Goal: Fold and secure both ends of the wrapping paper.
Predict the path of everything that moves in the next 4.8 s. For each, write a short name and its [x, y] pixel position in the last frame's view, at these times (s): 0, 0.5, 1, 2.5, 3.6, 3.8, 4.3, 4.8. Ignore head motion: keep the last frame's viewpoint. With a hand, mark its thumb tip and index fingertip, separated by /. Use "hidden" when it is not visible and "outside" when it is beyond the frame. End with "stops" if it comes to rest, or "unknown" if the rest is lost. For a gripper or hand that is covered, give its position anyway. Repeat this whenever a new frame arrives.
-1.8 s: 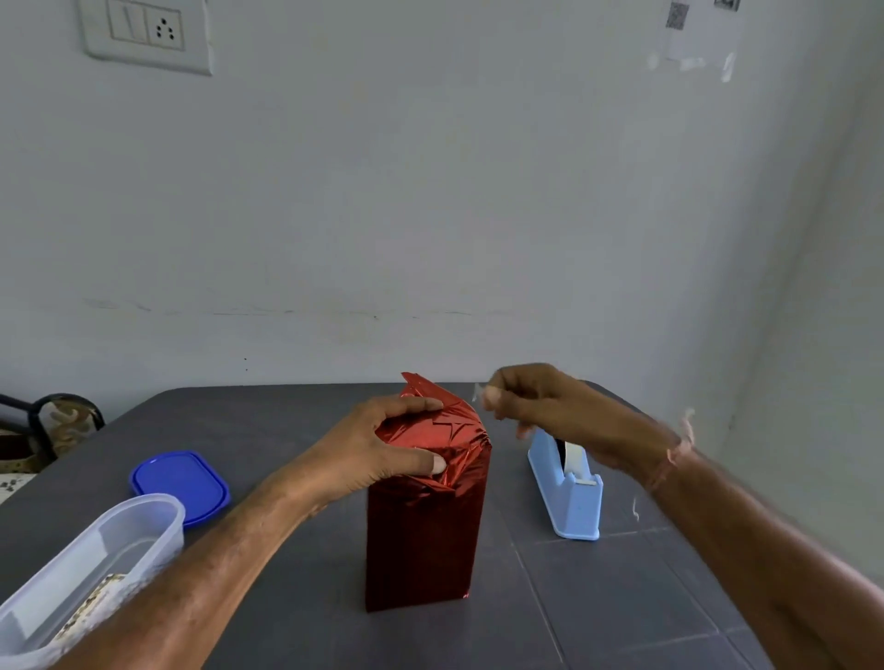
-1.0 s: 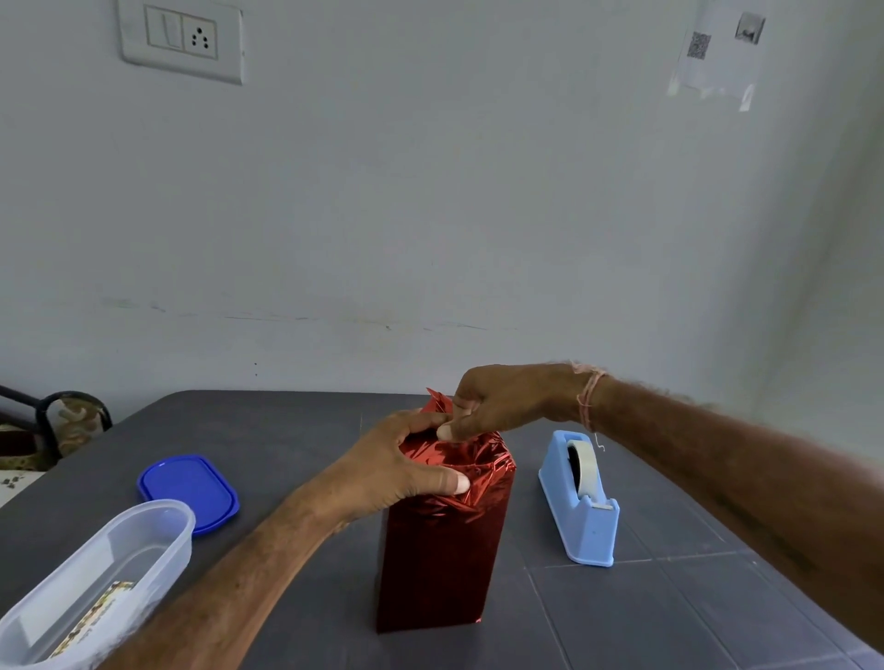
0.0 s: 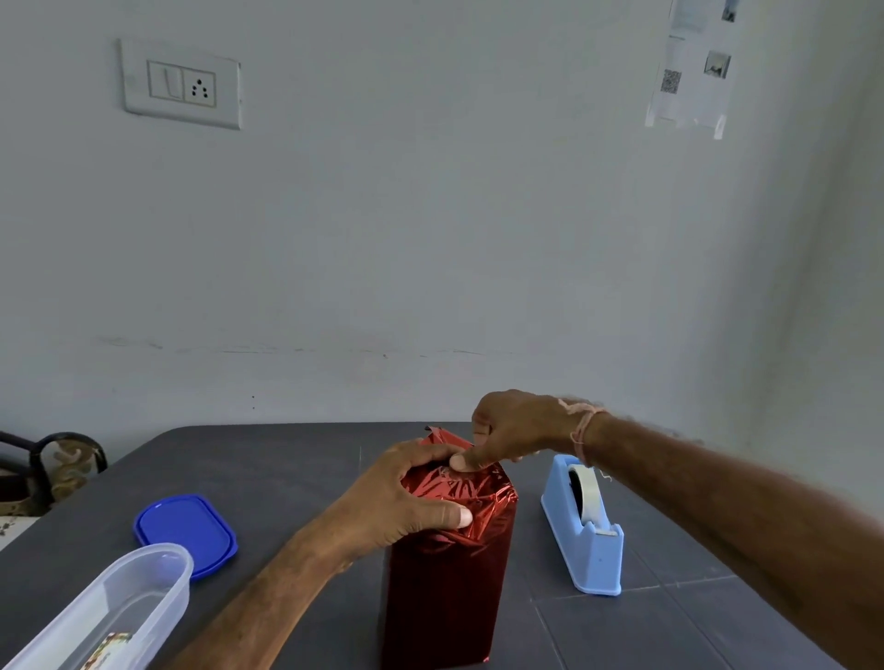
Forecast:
piece of clear tape: [456, 464] [434, 467] hidden hidden hidden hidden hidden hidden
left hand: [476, 515]/[467, 444] [469, 513]/[466, 451] [477, 517]/[466, 443] [454, 477]/[451, 478] [460, 439]/[456, 429] [458, 439]/[456, 420] [462, 435]/[463, 413] [436, 461]/[411, 464]
right hand: [446, 462]/[489, 454] [428, 462]/[473, 450] [477, 446]/[483, 445] [479, 471]/[477, 458] [484, 463]/[493, 473] [484, 459]/[490, 474] [482, 453]/[482, 466] [480, 454]/[486, 457]

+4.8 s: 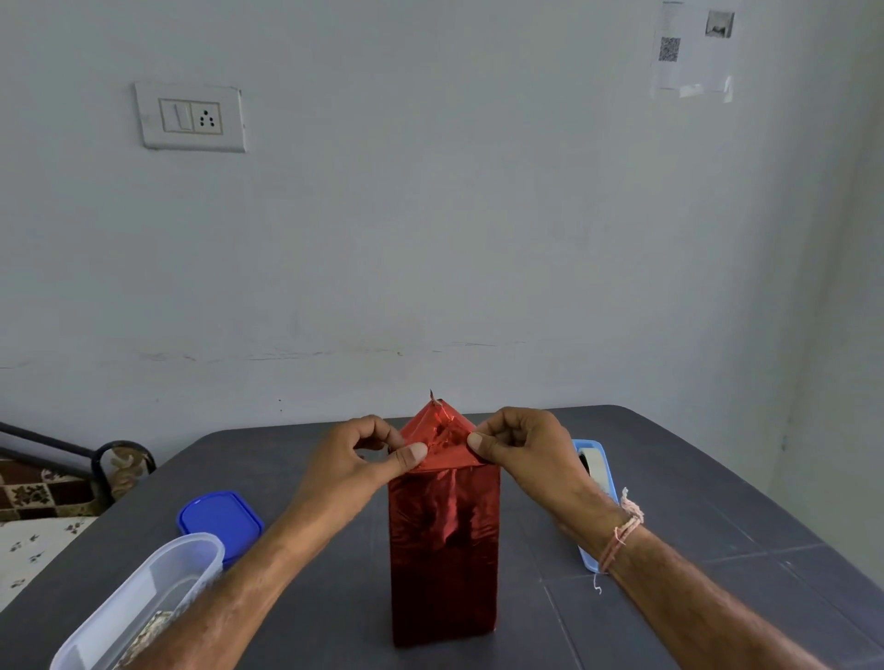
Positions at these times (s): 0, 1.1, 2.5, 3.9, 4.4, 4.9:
left hand: [424, 447]/[405, 451] [428, 446]/[425, 432] [461, 440]/[448, 447] [462, 447]/[447, 450] [465, 454]/[445, 455] [456, 448]/[445, 454]
right hand: [470, 439]/[475, 442] [466, 439]/[476, 448] [463, 443]/[481, 449] [606, 499]/[618, 508] [603, 498]/[615, 506] [610, 515]/[617, 526]

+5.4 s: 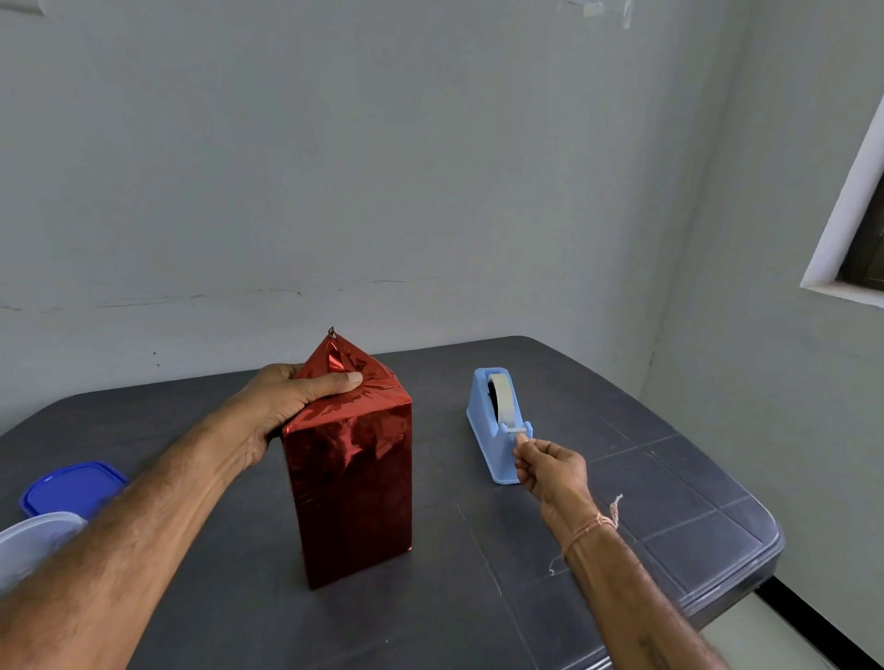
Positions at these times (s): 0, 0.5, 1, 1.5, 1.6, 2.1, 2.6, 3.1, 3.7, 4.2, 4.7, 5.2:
piece of clear tape: [518, 432] [518, 437] [514, 449] [431, 365] [399, 360] [357, 383] [366, 396] hidden hidden hidden hidden hidden
left hand: [361, 388]/[352, 391] [374, 389]/[350, 393] [361, 385]/[351, 392] [360, 381]/[351, 392] [361, 382]/[353, 392] [357, 381]/[348, 395] [361, 381]/[354, 390] [355, 378]/[343, 386] [338, 374]/[321, 381] [337, 375]/[323, 386] stops
right hand: [517, 440]/[515, 449] [518, 443]/[514, 452] [511, 455]/[510, 469] [433, 355]/[440, 385] [398, 348]/[422, 374] [351, 382]/[383, 381] [361, 381]/[423, 360] [354, 377]/[380, 391] [351, 372]/[373, 365] [514, 405]/[522, 417] [508, 418]/[516, 422] [513, 422]/[520, 432]

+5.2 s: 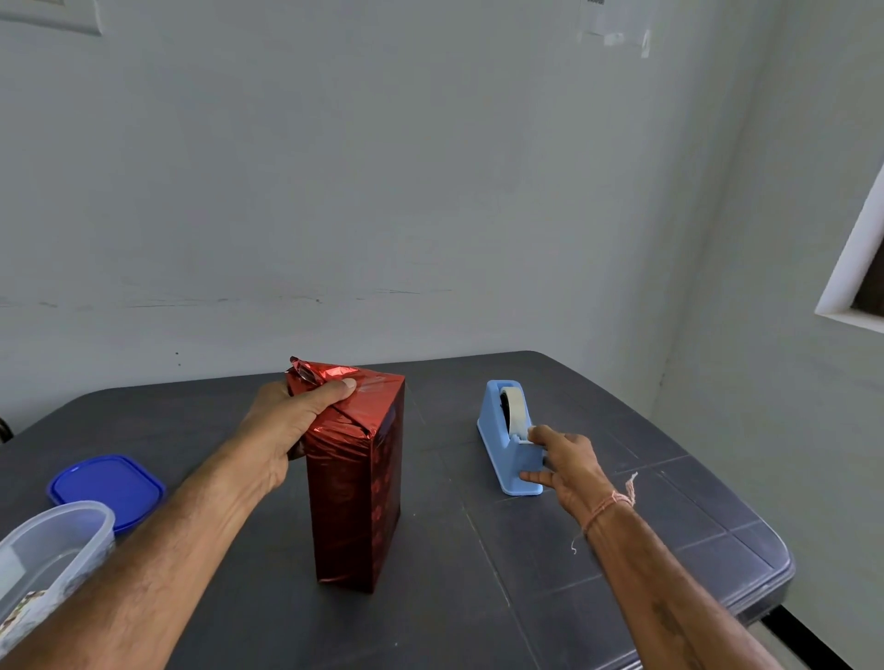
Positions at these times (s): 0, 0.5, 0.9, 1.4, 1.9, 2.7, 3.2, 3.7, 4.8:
piece of clear tape: hidden hidden [528, 444] [528, 443] [528, 451] [366, 382] [345, 400] [344, 409] [342, 418]
right hand: [524, 435]/[530, 446] [529, 444]/[526, 458] [530, 445]/[530, 457] [525, 447]/[527, 461] [529, 452]/[525, 467] [366, 370]/[385, 389] [330, 386]/[351, 402] [332, 399]/[348, 410] [331, 418]/[383, 391]

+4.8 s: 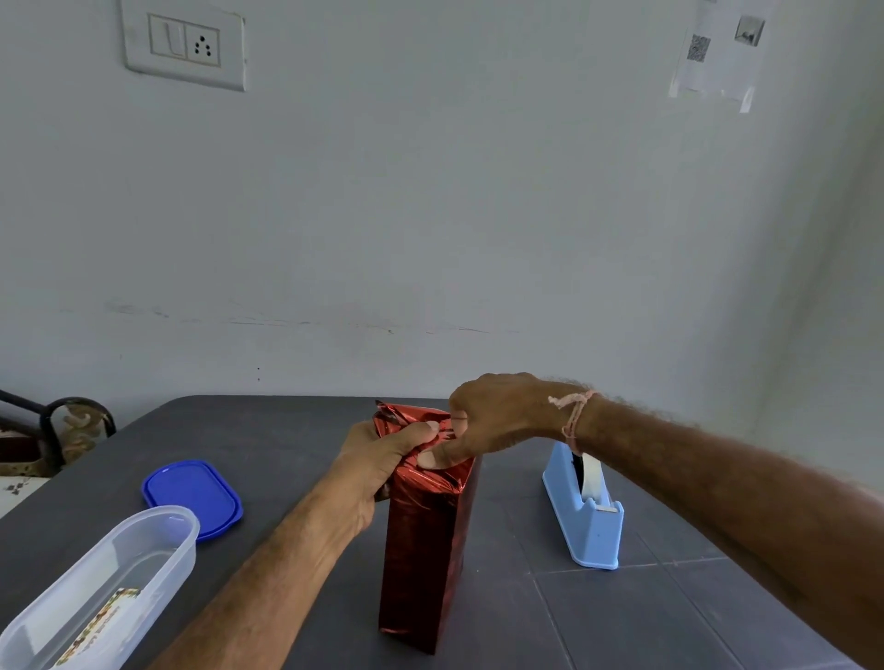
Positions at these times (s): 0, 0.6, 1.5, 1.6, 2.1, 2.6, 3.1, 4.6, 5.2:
box wrapped in red foil paper: [427, 529] [426, 530] [437, 515] [440, 514] [434, 516] [431, 520] [434, 526] [430, 521] [434, 509]
left hand: [441, 426]/[432, 433] [435, 425]/[427, 435] [466, 442]/[457, 437] [469, 439]/[458, 436] [460, 425]/[461, 418] [451, 451]/[445, 424] [435, 495]/[426, 415] [439, 409]/[442, 411] [450, 394]/[451, 401]
right hand: [419, 461]/[465, 437] [416, 444]/[461, 442] [480, 405]/[465, 411] [460, 389]/[456, 390] [448, 387]/[448, 389] [446, 387]/[443, 388] [448, 366]/[441, 377] [449, 393]/[441, 384] [463, 376]/[442, 377]

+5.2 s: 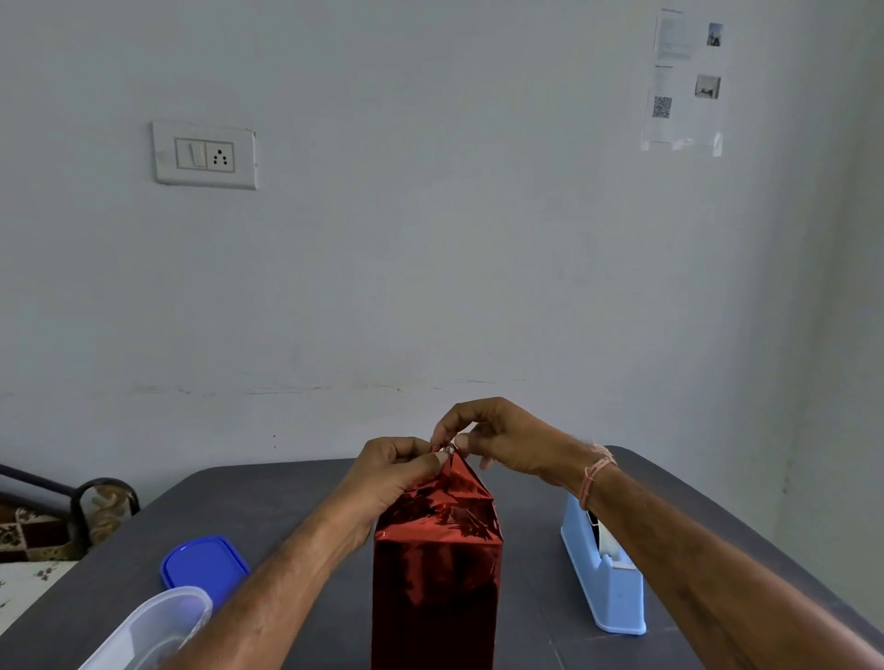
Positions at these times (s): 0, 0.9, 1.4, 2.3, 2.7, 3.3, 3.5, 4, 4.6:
box wrapped in red foil paper: [437, 577] [436, 572] [434, 584] [438, 604] [436, 619] stops
left hand: [446, 457]/[449, 464] [443, 442]/[452, 456] [440, 538]/[435, 477] [438, 572]/[423, 499] [438, 577]/[433, 505] [441, 577]/[429, 501] [442, 575]/[431, 498] [441, 574]/[430, 494] [441, 572]/[431, 506]
right hand: [458, 437]/[438, 440] [463, 410]/[452, 412] [436, 455]/[440, 463] [438, 478]/[443, 477] [442, 520]/[445, 514] [480, 507]/[462, 492] [467, 508]/[455, 494] [465, 504]/[456, 503] [470, 518]/[457, 518]

